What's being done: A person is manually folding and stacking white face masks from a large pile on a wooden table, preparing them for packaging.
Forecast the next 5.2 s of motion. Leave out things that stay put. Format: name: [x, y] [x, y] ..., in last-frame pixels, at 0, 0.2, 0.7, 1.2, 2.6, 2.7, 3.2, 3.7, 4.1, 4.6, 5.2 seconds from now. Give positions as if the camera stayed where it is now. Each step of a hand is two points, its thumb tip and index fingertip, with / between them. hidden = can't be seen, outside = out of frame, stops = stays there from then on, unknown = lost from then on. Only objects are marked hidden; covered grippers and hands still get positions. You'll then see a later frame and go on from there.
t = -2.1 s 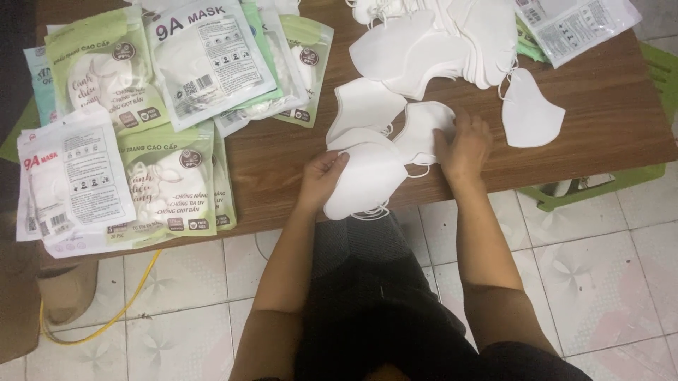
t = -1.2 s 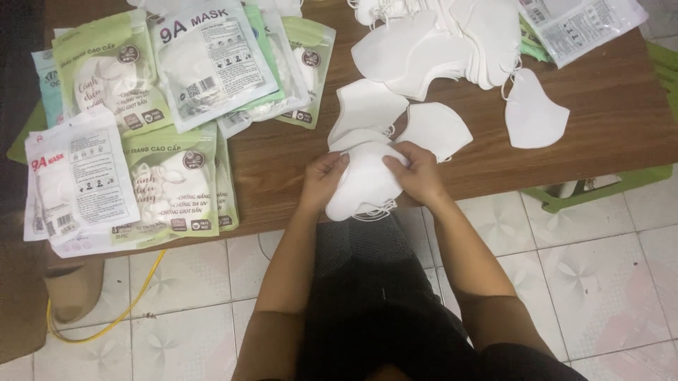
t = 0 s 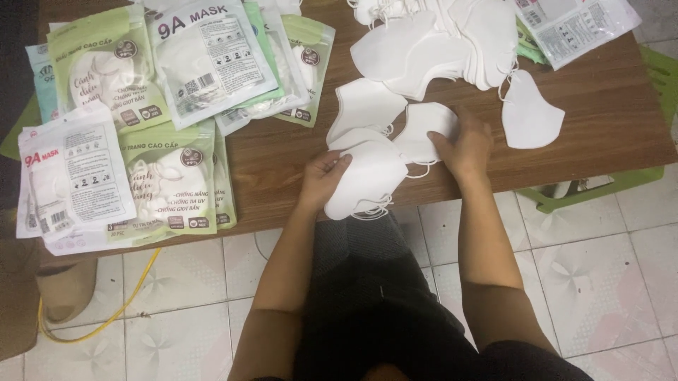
white folded mask: [426, 130] [425, 131] [426, 130] [454, 118] hidden hidden hidden hidden hidden hidden hidden
white folded mask: hidden hidden hidden hidden [431, 135] [429, 135] [434, 136] [432, 145] [369, 176] hidden hidden
right hand: [435, 136]/[458, 111] [433, 137]/[455, 112] [441, 136]/[458, 119] [494, 112]/[499, 109] [442, 139]/[468, 121] [445, 138]/[467, 121] [456, 137]/[469, 128] [461, 129]/[469, 124] [388, 159]/[395, 154] [418, 141]/[420, 135] [448, 139]/[459, 131]

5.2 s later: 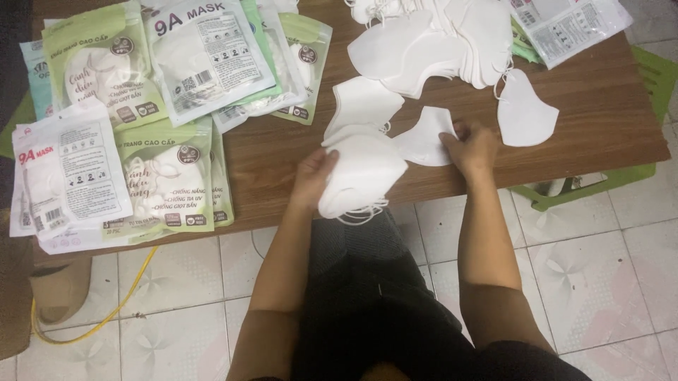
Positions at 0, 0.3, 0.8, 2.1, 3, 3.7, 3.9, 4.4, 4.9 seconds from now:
thick stack of white masks: [361, 177] [365, 177] [365, 180] [367, 178] [356, 175] [364, 182] [359, 174] [285, 176] [324, 167]
white folded mask: [427, 138] [451, 126] [366, 178] hidden hidden hidden hidden hidden hidden
white folded mask: [525, 111] [525, 111] [525, 111] [490, 140] [412, 179] [365, 184] hidden hidden hidden
small stack of white masks: [362, 105] [362, 105] [362, 105] [362, 105] [362, 105] [362, 105] [362, 105] [361, 104] [399, 141]
loose bunch of white masks: [397, 53] [397, 53] [397, 53] [397, 53] [397, 53] [397, 53] [397, 53] [397, 53] [413, 71]
left hand: [332, 154]/[336, 154] [338, 155]/[344, 156] [340, 156]/[344, 155] [344, 158]/[347, 155] [344, 156]/[346, 156] [349, 162]/[347, 158] [329, 159]/[332, 153] [300, 149]/[316, 141] [312, 152]/[314, 149]
right hand: [445, 137]/[456, 130] [473, 126]/[489, 115] [382, 165]/[393, 146] [494, 148]/[528, 147] [434, 170]/[436, 163] [380, 170]/[387, 167] [420, 133]/[413, 136] [333, 145]/[340, 117] [367, 186]/[376, 164]

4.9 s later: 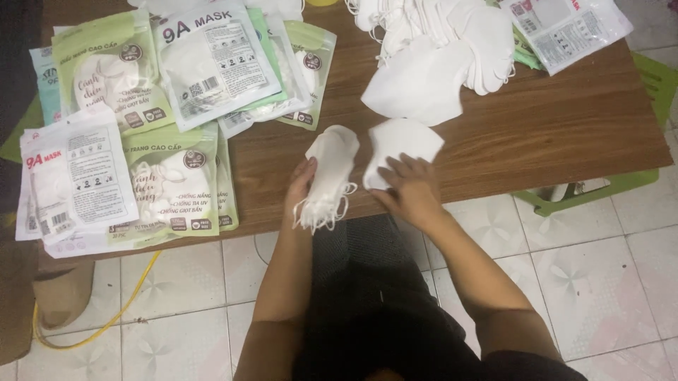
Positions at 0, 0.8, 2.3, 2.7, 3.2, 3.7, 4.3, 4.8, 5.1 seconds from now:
thick stack of white masks: [328, 175] [366, 184] [368, 183] [384, 159] [325, 175] [346, 176] [355, 170] stops
small stack of white masks: [403, 149] [478, 157] [468, 142] [477, 115] [483, 112] stops
loose bunch of white masks: [416, 81] [442, 86] [475, 133] [481, 110] hidden hidden hidden hidden hidden
white folded mask: hidden hidden hidden hidden [501, 124] [501, 124] [500, 128] [501, 133] [516, 137]
white folded mask: hidden hidden hidden hidden [374, 145] [397, 111] stops
left hand: [318, 161]/[319, 158] [338, 168]/[341, 167] [344, 169]/[346, 166] [373, 139]/[362, 138] [303, 166]/[305, 159] [328, 173]/[325, 156] [343, 166]/[343, 150] stops
right hand: [372, 194]/[380, 172] [446, 111]/[505, 77] [440, 170]/[462, 136] [453, 140]/[472, 107] [377, 169]/[386, 142] [393, 158]/[387, 134] [456, 108]/[495, 76] [475, 106]/[493, 85] [503, 118]/[504, 85]

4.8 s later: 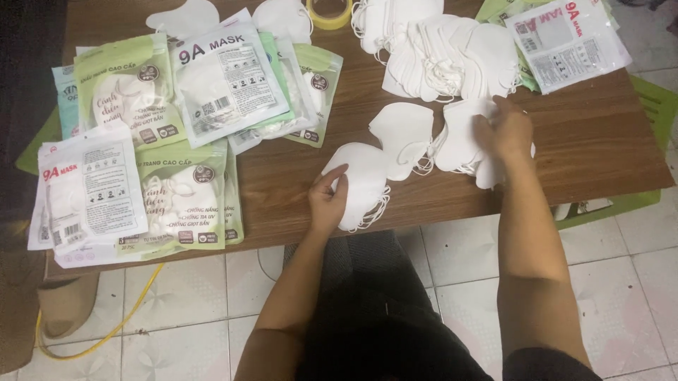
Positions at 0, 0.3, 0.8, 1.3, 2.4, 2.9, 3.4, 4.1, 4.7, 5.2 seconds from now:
thick stack of white masks: [356, 185] [356, 185] [356, 185] [355, 192] [364, 200] [366, 199] [365, 197] [365, 195] [353, 198] [359, 194]
white folded mask: [501, 150] [516, 154] [412, 165] [358, 196] [365, 206] hidden hidden hidden hidden hidden
white folded mask: [403, 135] [403, 135] [403, 135] [403, 135] [403, 135] [395, 139] [398, 137] [397, 136] [386, 181] [359, 196]
left hand: [345, 178]/[345, 166] [344, 179]/[346, 167] [344, 173]/[345, 165] [336, 174]/[345, 178] [331, 178]/[349, 186] [345, 179]/[353, 182] [343, 177]/[351, 179] [340, 176]/[349, 178] stops
right hand: [475, 123]/[493, 103] [503, 136]/[504, 104] [448, 140]/[463, 118] [376, 171]/[374, 154] [369, 185]/[371, 177] [401, 132]/[412, 113] [399, 136]/[422, 97] [418, 113]/[420, 103] [406, 151]/[411, 144] [377, 171]/[380, 165]

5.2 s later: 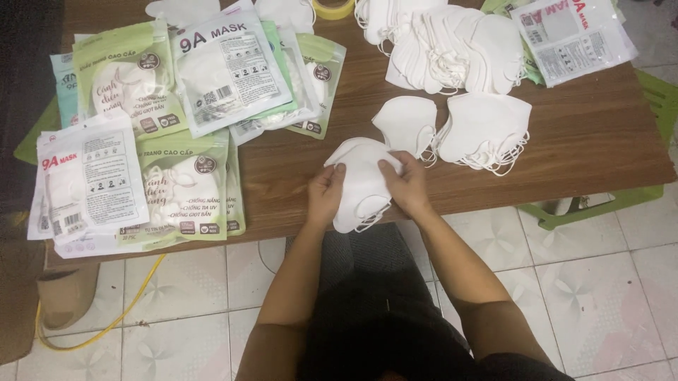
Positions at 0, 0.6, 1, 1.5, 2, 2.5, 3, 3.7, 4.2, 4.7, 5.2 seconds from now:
thick stack of white masks: [360, 185] [363, 184] [363, 184] [363, 185] [363, 184] [364, 186] [362, 183] [328, 175] [366, 185] [366, 185] [359, 205]
white folded mask: [406, 123] [401, 127] [399, 127] [450, 114] [466, 111] [373, 178] [365, 181] hidden hidden hidden hidden
white folded mask: hidden hidden hidden [395, 125] [395, 125] [395, 125] [395, 125] [393, 121] [429, 97] [455, 115] [455, 115]
left hand: [338, 163]/[349, 171] [340, 165]/[349, 168] [339, 166]/[347, 167] [339, 167]/[347, 169] [339, 167]/[348, 170] [335, 165]/[342, 167] [338, 164]/[341, 164] [325, 162]/[331, 161] [339, 166]/[344, 167] [337, 168]/[344, 168] [343, 177]/[343, 172]
right hand: [378, 163]/[381, 156] [407, 125]/[430, 93] [400, 130]/[419, 99] [454, 105]/[477, 82] [500, 96]/[510, 92] [403, 161]/[406, 162] [394, 166]/[397, 167] [388, 157]/[392, 136] [449, 121]/[452, 112] [417, 175]/[419, 147] [379, 218]/[370, 185]

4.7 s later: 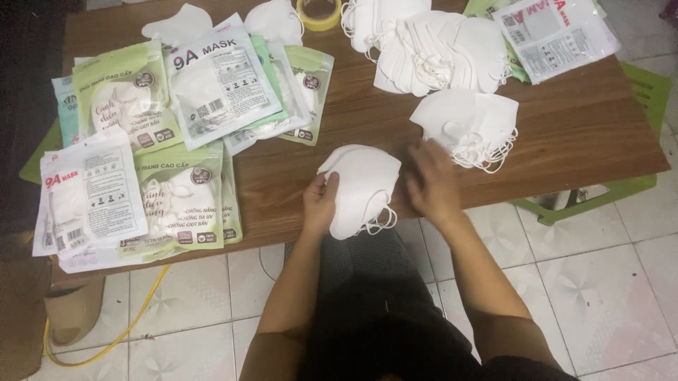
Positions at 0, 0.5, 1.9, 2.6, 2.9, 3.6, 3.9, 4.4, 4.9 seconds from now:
thick stack of white masks: [360, 188] [354, 208] [350, 174] [349, 175] [347, 174] [354, 194] [337, 202] [351, 204] [361, 161]
left hand: [332, 173]/[339, 172] [337, 181]/[338, 177] [321, 183]/[325, 174] [327, 184]/[330, 175] [325, 184]/[326, 176] [328, 188]/[313, 170] [319, 171]/[326, 177] [334, 192]/[337, 173] [306, 173]/[330, 169]
right hand: [409, 177]/[410, 149] [373, 220]/[363, 188] [354, 191]/[364, 175] [355, 194]/[364, 182] [357, 194]/[363, 183] [358, 187]/[367, 173] [349, 200]/[353, 185] [379, 172]/[370, 156] [384, 158]/[394, 151]

